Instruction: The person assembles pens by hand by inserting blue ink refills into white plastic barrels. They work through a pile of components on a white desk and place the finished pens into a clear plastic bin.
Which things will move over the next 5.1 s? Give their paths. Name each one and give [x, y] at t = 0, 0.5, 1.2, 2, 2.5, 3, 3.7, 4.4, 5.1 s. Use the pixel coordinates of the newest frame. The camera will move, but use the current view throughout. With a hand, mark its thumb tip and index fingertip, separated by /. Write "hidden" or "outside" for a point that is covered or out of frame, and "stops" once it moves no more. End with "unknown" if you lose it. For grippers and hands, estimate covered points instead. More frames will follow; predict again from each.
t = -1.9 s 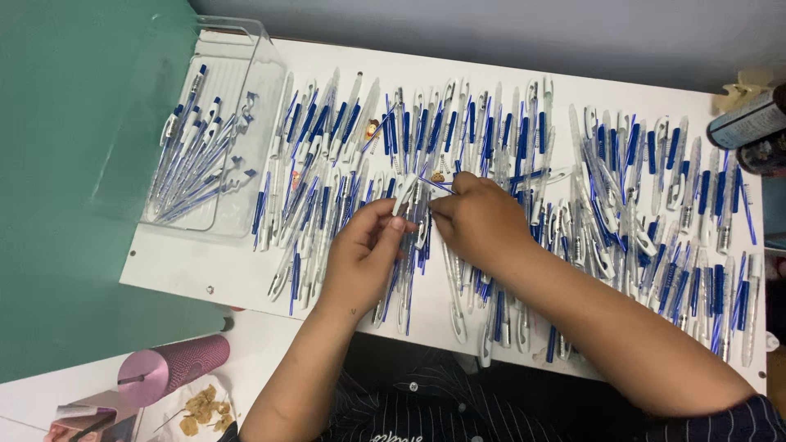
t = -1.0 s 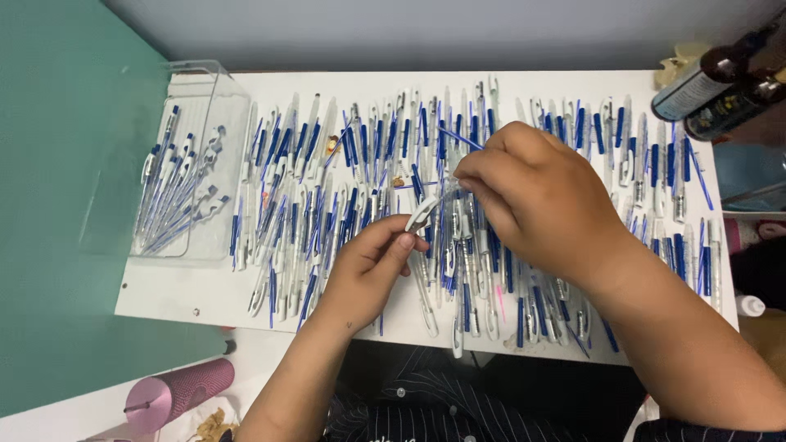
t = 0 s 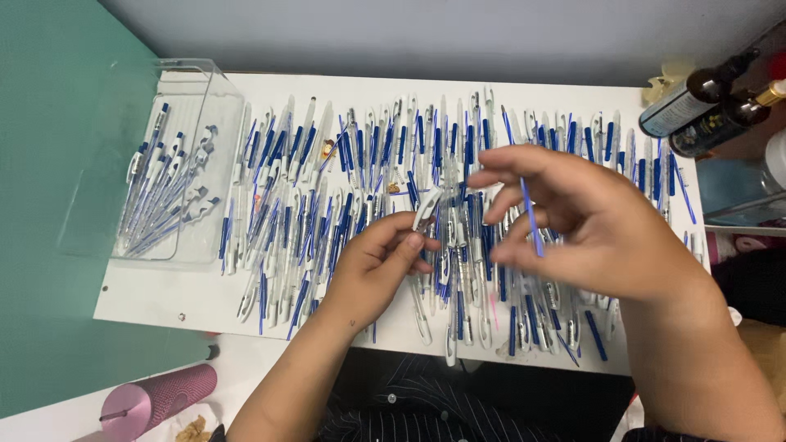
clear pen barrel with white clip: [420, 221] [425, 239] [293, 228] [336, 224] [433, 230] [469, 235] [450, 279] [442, 261] [439, 265]
dark blue pen plunger: hidden hidden hidden hidden [501, 215] [549, 215] [493, 300] [489, 209] hidden
left hand: [418, 240]/[427, 220] [417, 253]/[433, 236] [292, 238]/[303, 218] [331, 237]/[340, 221] [426, 245]/[442, 231] [461, 247]/[478, 224] [440, 270]/[452, 258] [440, 285]/[456, 265] [447, 275]/[452, 283]
right hand: [502, 262]/[483, 160] [510, 176]/[470, 208] [440, 172]/[437, 163] [403, 151]/[409, 151] [497, 219]/[470, 206] [542, 217]/[536, 211] [503, 327]/[495, 318] [494, 169]/[484, 202] [462, 203]/[443, 224]

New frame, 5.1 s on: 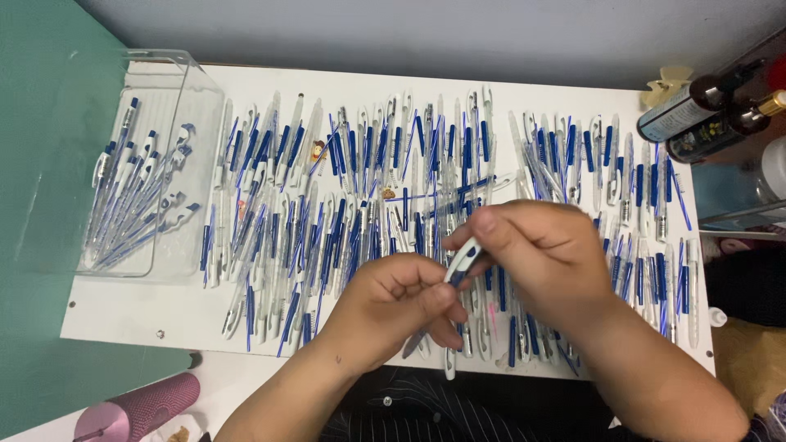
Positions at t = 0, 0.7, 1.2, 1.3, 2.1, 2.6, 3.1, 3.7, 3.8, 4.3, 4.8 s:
clear pen barrel with white clip: [447, 285] [444, 283] [265, 192] [122, 179] hidden hidden hidden hidden hidden hidden hidden
clear pen barrel with white clip: hidden hidden hidden hidden hidden hidden [335, 258] [376, 253] [391, 265] [395, 272] [317, 246]
blue ink refill: hidden hidden hidden hidden [370, 321] [370, 321] [401, 306] [482, 265] [500, 247] [503, 261] hidden
left hand: [454, 294]/[459, 302] [450, 302]/[439, 288] [272, 218]/[281, 205] [154, 199]/[135, 179] [367, 245]/[348, 268] [349, 236]/[344, 236] [328, 244]/[332, 215] [375, 269]/[378, 239] [390, 278]/[399, 251] [389, 283]/[400, 258] [308, 258]/[315, 238]
right hand: [475, 222]/[452, 241] [469, 235]/[461, 239] [656, 182]/[622, 169] [710, 191]/[700, 162] [596, 263]/[594, 266] [437, 271]/[432, 255] [389, 331]/[390, 340] [489, 265]/[487, 253] [532, 244]/[545, 234] [525, 261]/[541, 245] [409, 198]/[408, 183]

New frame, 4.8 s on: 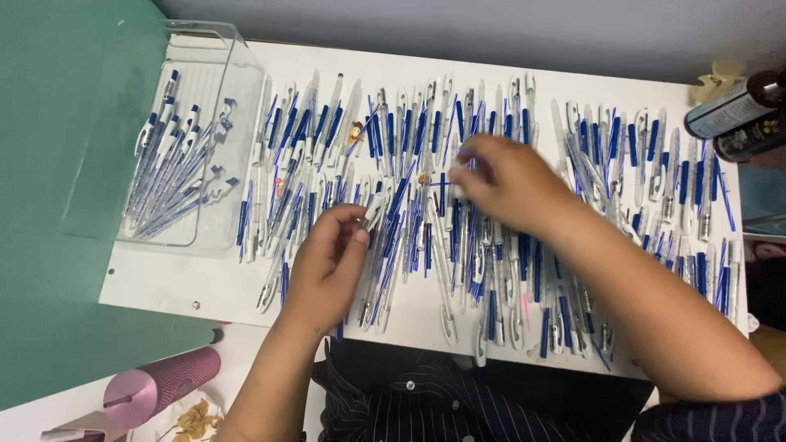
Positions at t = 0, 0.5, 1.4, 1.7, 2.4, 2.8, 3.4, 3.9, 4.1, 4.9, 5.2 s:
clear pen barrel with white clip: [366, 221] [371, 223] [405, 238] [403, 243] [418, 222] [421, 229] [429, 234] [443, 251] [426, 251] [370, 249] [371, 248]
blue ink refill: hidden hidden [478, 229] [478, 244] [494, 200] [500, 207] [545, 193] [569, 209] [499, 209] hidden hidden
left hand: [358, 233]/[363, 214] [366, 236]/[372, 218] [449, 236]/[451, 229] [450, 243]/[443, 235] [414, 227]/[417, 202] [419, 223]/[428, 204] [442, 235]/[453, 216] [457, 251]/[471, 232] [447, 251]/[459, 230] [399, 242]/[397, 231] [399, 243]/[397, 232]
right hand: [460, 177]/[459, 163] [442, 173]/[446, 173] [468, 235]/[460, 219] [470, 246]/[460, 236] [490, 203]/[481, 187] [494, 211]/[477, 193] [525, 202]/[488, 180] [578, 195]/[502, 170] [477, 218]/[439, 172] [441, 256]/[434, 243] [430, 264]/[423, 259]

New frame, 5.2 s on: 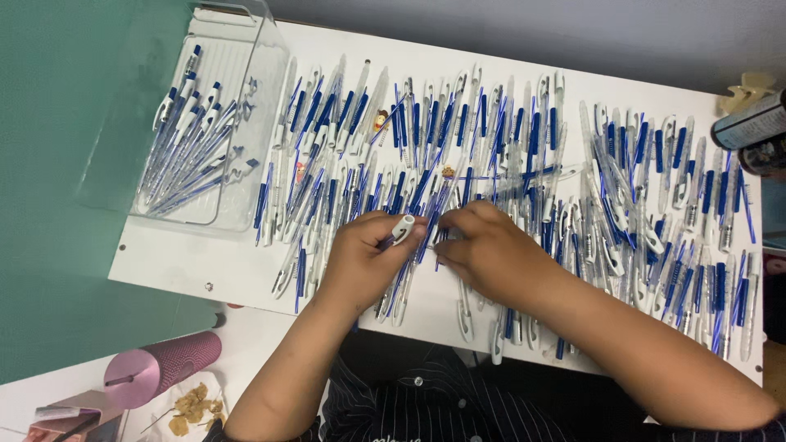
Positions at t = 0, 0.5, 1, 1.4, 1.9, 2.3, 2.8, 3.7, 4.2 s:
clear pen barrel with white clip: [394, 238] [413, 221] [469, 263] [501, 263] [493, 277] [482, 281] [474, 296] [463, 291] [477, 286]
dark blue pen plunger: [460, 241] [487, 236] [528, 228] [563, 243] [574, 234] [565, 241] [555, 242] [536, 243] hidden
left hand: [423, 234]/[422, 224] [428, 229]/[424, 190] [482, 276]/[505, 243] [509, 280]/[536, 230] [493, 275]/[523, 259] [501, 273]/[525, 265] [511, 283]/[522, 276] [497, 280]/[502, 266] [496, 277]/[518, 259]
right hand: [449, 259]/[442, 254] [453, 254]/[435, 250] [556, 234]/[538, 214] [591, 245]/[562, 230] [569, 236]/[546, 246] [561, 242]/[538, 246] [552, 251]/[534, 253] [542, 240]/[525, 243] [557, 238]/[519, 224]

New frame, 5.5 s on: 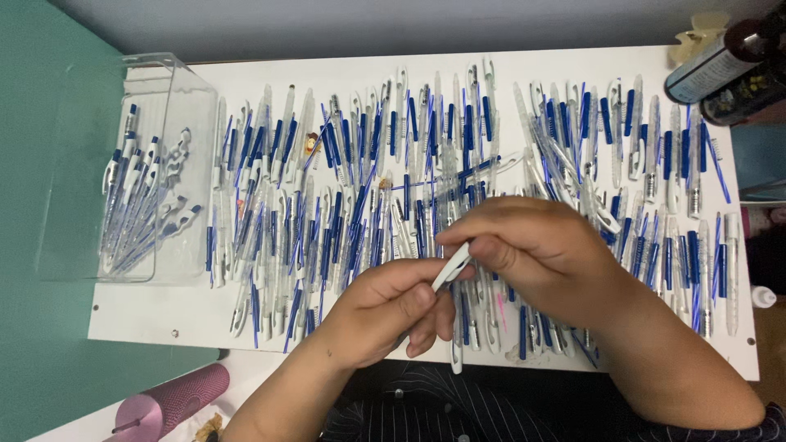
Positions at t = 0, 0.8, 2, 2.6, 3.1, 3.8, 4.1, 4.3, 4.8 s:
clear pen barrel with white clip: [431, 291] [427, 288] [134, 212] hidden hidden hidden hidden hidden hidden
clear pen barrel with white clip: hidden hidden hidden hidden hidden [349, 241] [326, 252] [333, 248] [335, 245]
left hand: [428, 296]/[465, 270] [429, 287]/[466, 267] [147, 207]/[130, 226] [347, 240]/[338, 253] [360, 223]/[360, 226] [339, 230]/[352, 229] [310, 234]/[323, 227] [321, 237]/[331, 227] [322, 237]/[334, 227]
right hand: [470, 250]/[441, 239] [464, 228]/[453, 228] [632, 213]/[633, 186] [525, 277]/[512, 242] [510, 268]/[500, 238] [434, 252]/[425, 238] [428, 244]/[419, 235] [386, 236]/[377, 228] [377, 225]/[373, 223]

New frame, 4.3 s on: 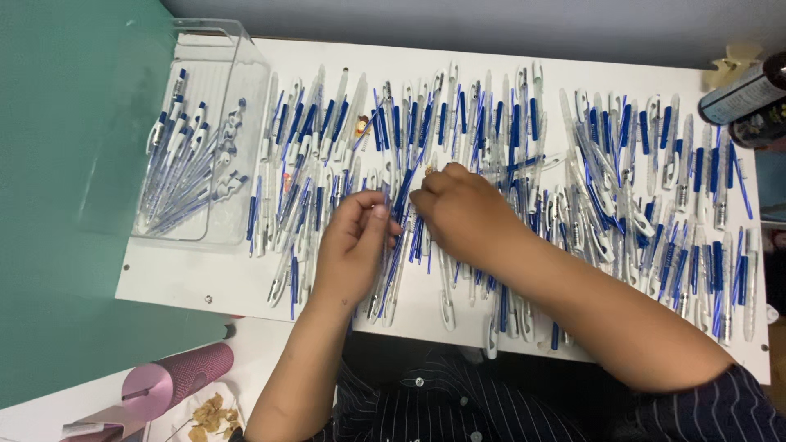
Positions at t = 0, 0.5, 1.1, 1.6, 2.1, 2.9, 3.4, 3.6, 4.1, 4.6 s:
clear pen barrel with white clip: [386, 221] [386, 219] [404, 208] [406, 218] [387, 200] [337, 211] [335, 221] [337, 220] [367, 221] [388, 230]
blue ink refill: hidden hidden hidden hidden [433, 206] [406, 219] [388, 221] [407, 203] [433, 205] hidden
left hand: [376, 209]/[384, 201] [376, 209]/[385, 202] [392, 220]/[402, 205] [361, 236]/[394, 221] [365, 214]/[374, 207] [327, 214]/[333, 199] [323, 228]/[331, 216] [325, 227]/[333, 214] [355, 226]/[365, 213] [382, 238]/[396, 225]
right hand: [433, 216]/[423, 209] [424, 205]/[419, 204] [466, 158]/[450, 151] [511, 200]/[505, 185] [524, 206]/[510, 189] [466, 227]/[455, 220] [433, 218]/[418, 209] [467, 204]/[450, 194] [494, 202]/[476, 193] [625, 152]/[627, 105]

